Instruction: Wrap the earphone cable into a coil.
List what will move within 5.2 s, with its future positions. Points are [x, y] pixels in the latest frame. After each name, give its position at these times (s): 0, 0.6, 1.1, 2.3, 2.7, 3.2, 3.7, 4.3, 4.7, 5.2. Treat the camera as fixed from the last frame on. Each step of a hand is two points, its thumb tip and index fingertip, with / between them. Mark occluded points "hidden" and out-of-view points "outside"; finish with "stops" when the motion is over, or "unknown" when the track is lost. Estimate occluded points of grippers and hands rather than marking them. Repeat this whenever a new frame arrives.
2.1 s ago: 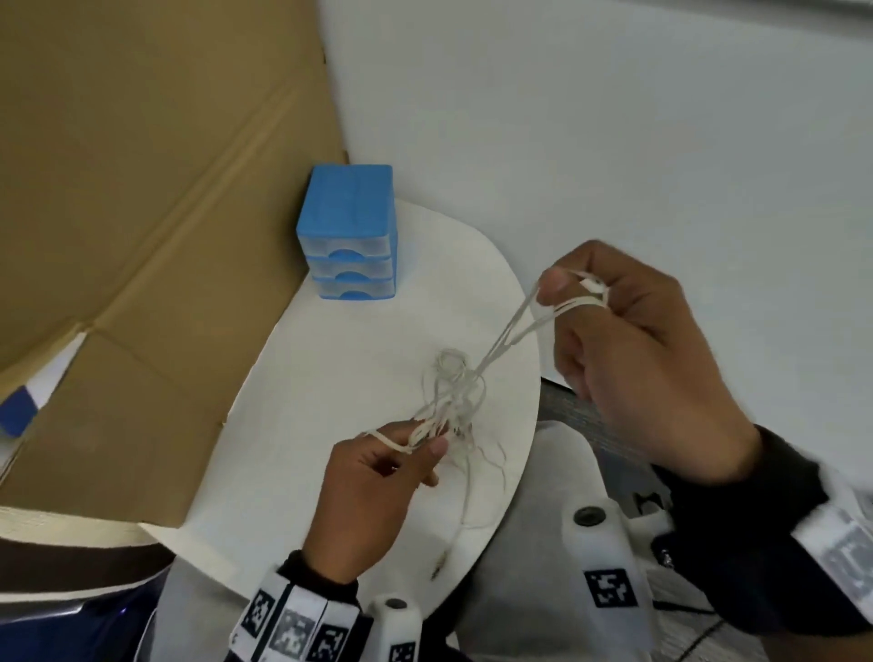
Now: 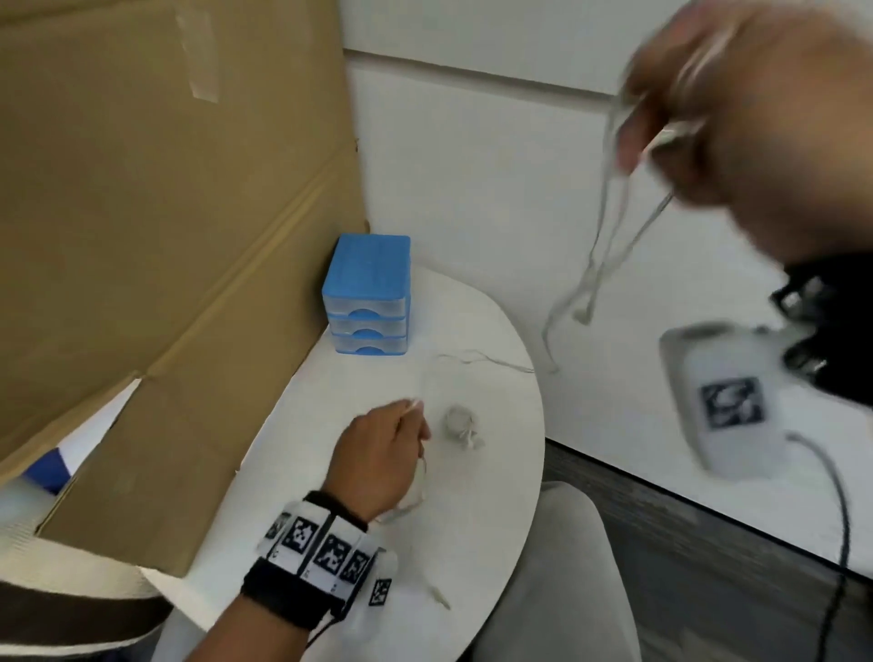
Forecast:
white earphones: [461, 424] [461, 424] [461, 424] [451, 347] [463, 359] stops
white earphones: [614, 218] [420, 323] [408, 380] [357, 397] [353, 417] [356, 420] [373, 434] [381, 458] [378, 407] [387, 425]
left hand: [416, 398]/[423, 440] [392, 339]/[362, 372] [340, 417]/[329, 453] [399, 441]/[405, 474] [392, 464]/[405, 496] [396, 463]/[406, 492] [369, 397]/[384, 388] [387, 415]/[408, 433] [376, 376]/[404, 399] [383, 398]/[407, 427]
right hand: [620, 125]/[592, 152] [440, 264]/[431, 284] [449, 348]/[434, 355] [447, 366]/[451, 334] [469, 395]/[502, 344] [398, 462]/[381, 457] [372, 506]/[378, 530] [391, 498]/[386, 527] [388, 506]/[389, 543] [402, 465]/[399, 498]

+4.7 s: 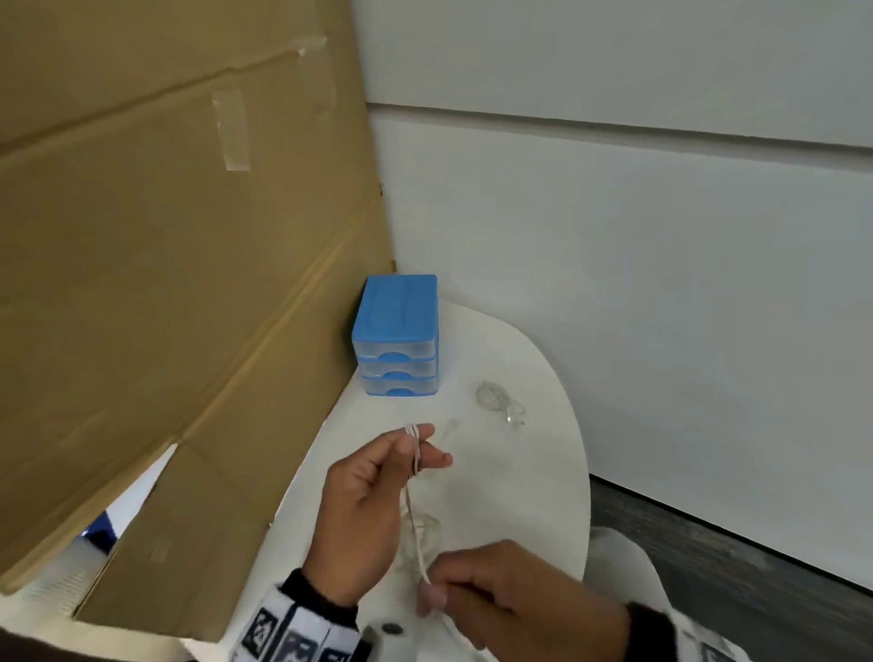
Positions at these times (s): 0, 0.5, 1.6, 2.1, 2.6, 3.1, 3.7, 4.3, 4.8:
white earphones: [412, 471] [424, 496] [416, 500] [393, 478] [410, 529] [414, 532] [423, 540] [428, 499] [439, 544]
left hand: [409, 436]/[438, 459] [418, 463]/[444, 493] [405, 462]/[434, 500] [375, 440]/[389, 449] [393, 470]/[388, 511] [404, 483]/[407, 519] [407, 489]/[431, 517] [440, 537]/[454, 508] [423, 514]/[452, 523]
right hand: [427, 585]/[430, 629] [442, 550]/[440, 586] [453, 463]/[441, 480] [397, 521]/[379, 520] [427, 488]/[437, 509] [420, 529]/[416, 551] [430, 506]/[431, 527] [439, 477]/[439, 494] [449, 525]/[450, 539]

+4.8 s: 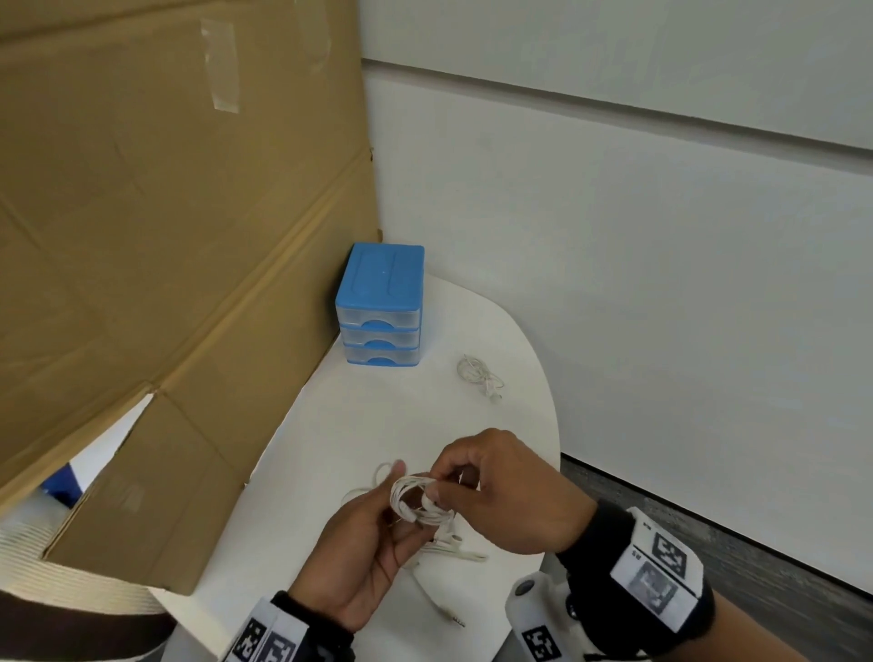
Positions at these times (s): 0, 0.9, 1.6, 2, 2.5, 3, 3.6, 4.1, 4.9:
white earphones: [419, 501] [411, 471] [412, 472] [427, 464] [436, 456] [448, 449] [455, 452] [448, 446] [445, 445]
left hand: [405, 473]/[432, 481] [401, 486]/[410, 461] [421, 482]/[439, 474] [418, 485]/[429, 484] [400, 477]/[415, 471] [407, 438]/[412, 437] [445, 430]/[449, 423] [439, 431]/[432, 435] [436, 393]/[435, 399]
right hand: [430, 483]/[430, 496] [431, 464]/[422, 473] [430, 462]/[427, 474] [441, 453]/[439, 463] [446, 445]/[448, 457] [453, 439]/[460, 441] [445, 462]/[445, 444] [457, 455]/[449, 434] [470, 366]/[487, 369]

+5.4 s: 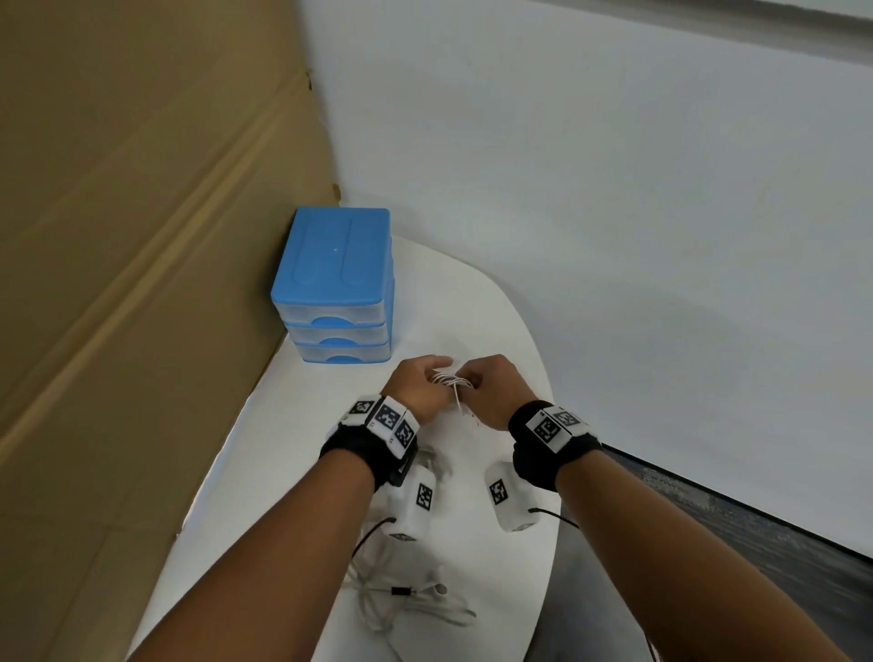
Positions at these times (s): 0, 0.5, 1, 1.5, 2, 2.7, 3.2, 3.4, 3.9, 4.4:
white earphones: [453, 385] [466, 398] [463, 414] [439, 444] [469, 470] [423, 454] [445, 466] [447, 470] [429, 476] [432, 567]
left hand: [463, 394]/[451, 361] [465, 395]/[466, 377] [438, 367]/[462, 341] [443, 384]/[468, 374] [482, 407]/[509, 395] [400, 383]/[424, 360] [425, 399]/[457, 375] [426, 400]/[455, 373] [406, 393]/[446, 353] [441, 501]/[475, 440]
right hand: [455, 392]/[455, 396] [458, 396]/[471, 398] [460, 437]/[465, 423] [527, 400]/[508, 417] [537, 341]/[519, 358] [490, 468]/[472, 478] [483, 460]/[472, 468] [499, 462]/[487, 485] [493, 461]/[495, 483] [463, 488]/[418, 428]

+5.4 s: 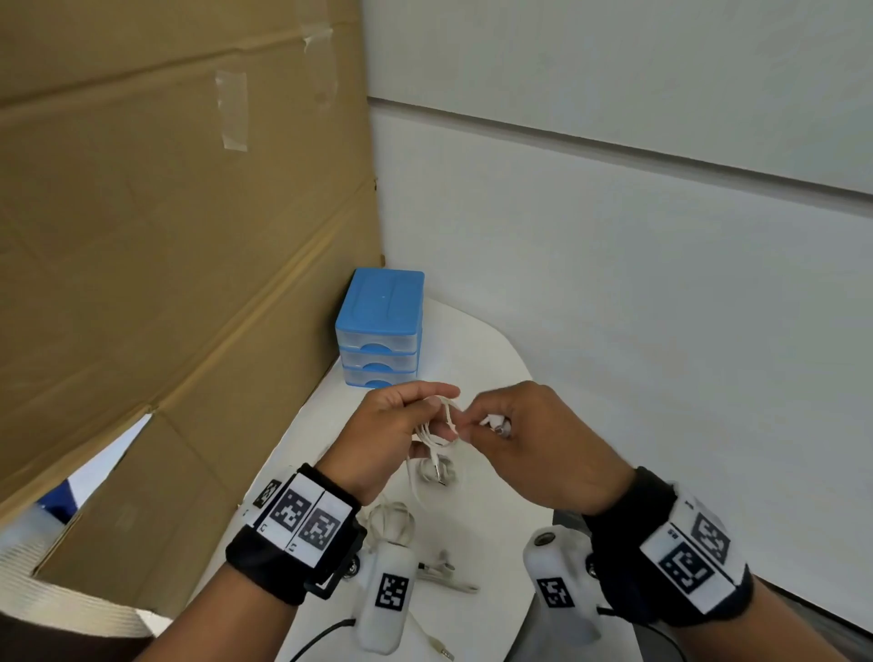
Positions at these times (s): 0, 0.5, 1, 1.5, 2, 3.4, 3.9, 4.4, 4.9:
white earphones: [439, 426] [451, 426] [440, 436] [434, 442] [448, 430] [362, 378] [439, 427] [433, 437] [360, 401]
left hand: [438, 399]/[460, 394] [450, 404]/[480, 394] [434, 400]/[460, 389] [436, 413]/[463, 403] [437, 389]/[467, 384] [342, 342]/[357, 330] [427, 384]/[452, 369] [411, 400]/[439, 401] [333, 365]/[355, 351]
right hand: [468, 424]/[456, 437] [461, 422]/[454, 432] [434, 426]/[426, 420] [444, 439]/[442, 416] [485, 373]/[435, 416] [494, 498]/[493, 509] [406, 468]/[422, 392] [430, 444]/[427, 462] [458, 460]/[456, 433]

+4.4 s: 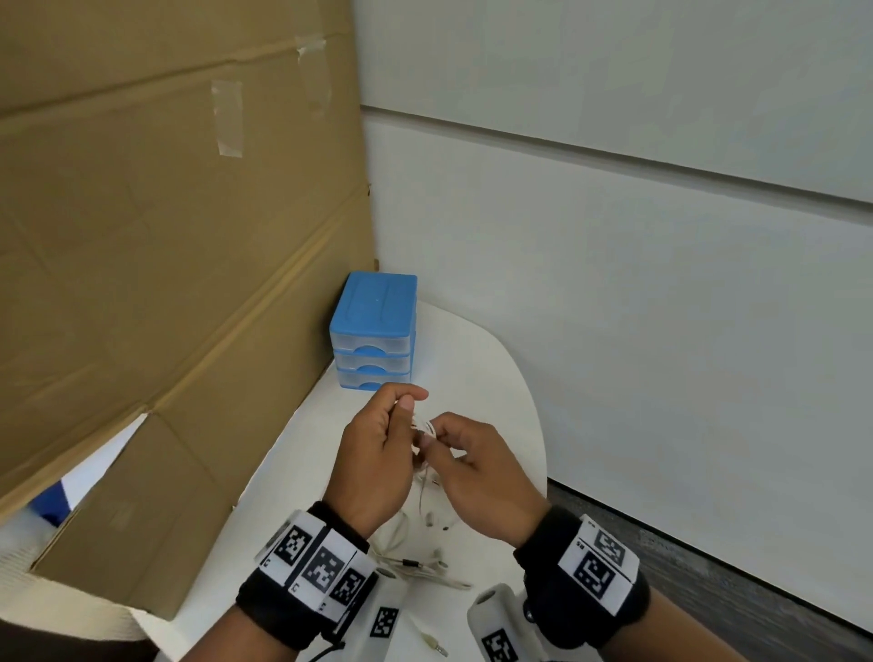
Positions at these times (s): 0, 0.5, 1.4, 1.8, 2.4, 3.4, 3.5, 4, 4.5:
white earphones: [424, 434] [354, 399] [375, 418] [454, 478] [420, 504] [397, 479] [398, 478] [375, 472] [407, 474]
left hand: [403, 399]/[431, 399] [326, 365]/[348, 351] [354, 387]/[371, 372] [438, 454]/[478, 441] [428, 472]/[437, 415] [378, 451]/[405, 434] [375, 450]/[403, 432] [363, 450]/[396, 435] [390, 460]/[421, 445]
right hand: [421, 441]/[418, 458] [449, 456]/[448, 430] [440, 584]/[437, 583] [507, 362]/[503, 380] [413, 509]/[416, 538] [427, 455]/[415, 454] [420, 458]/[405, 456] [395, 476]/[387, 468] [409, 471]/[406, 467]

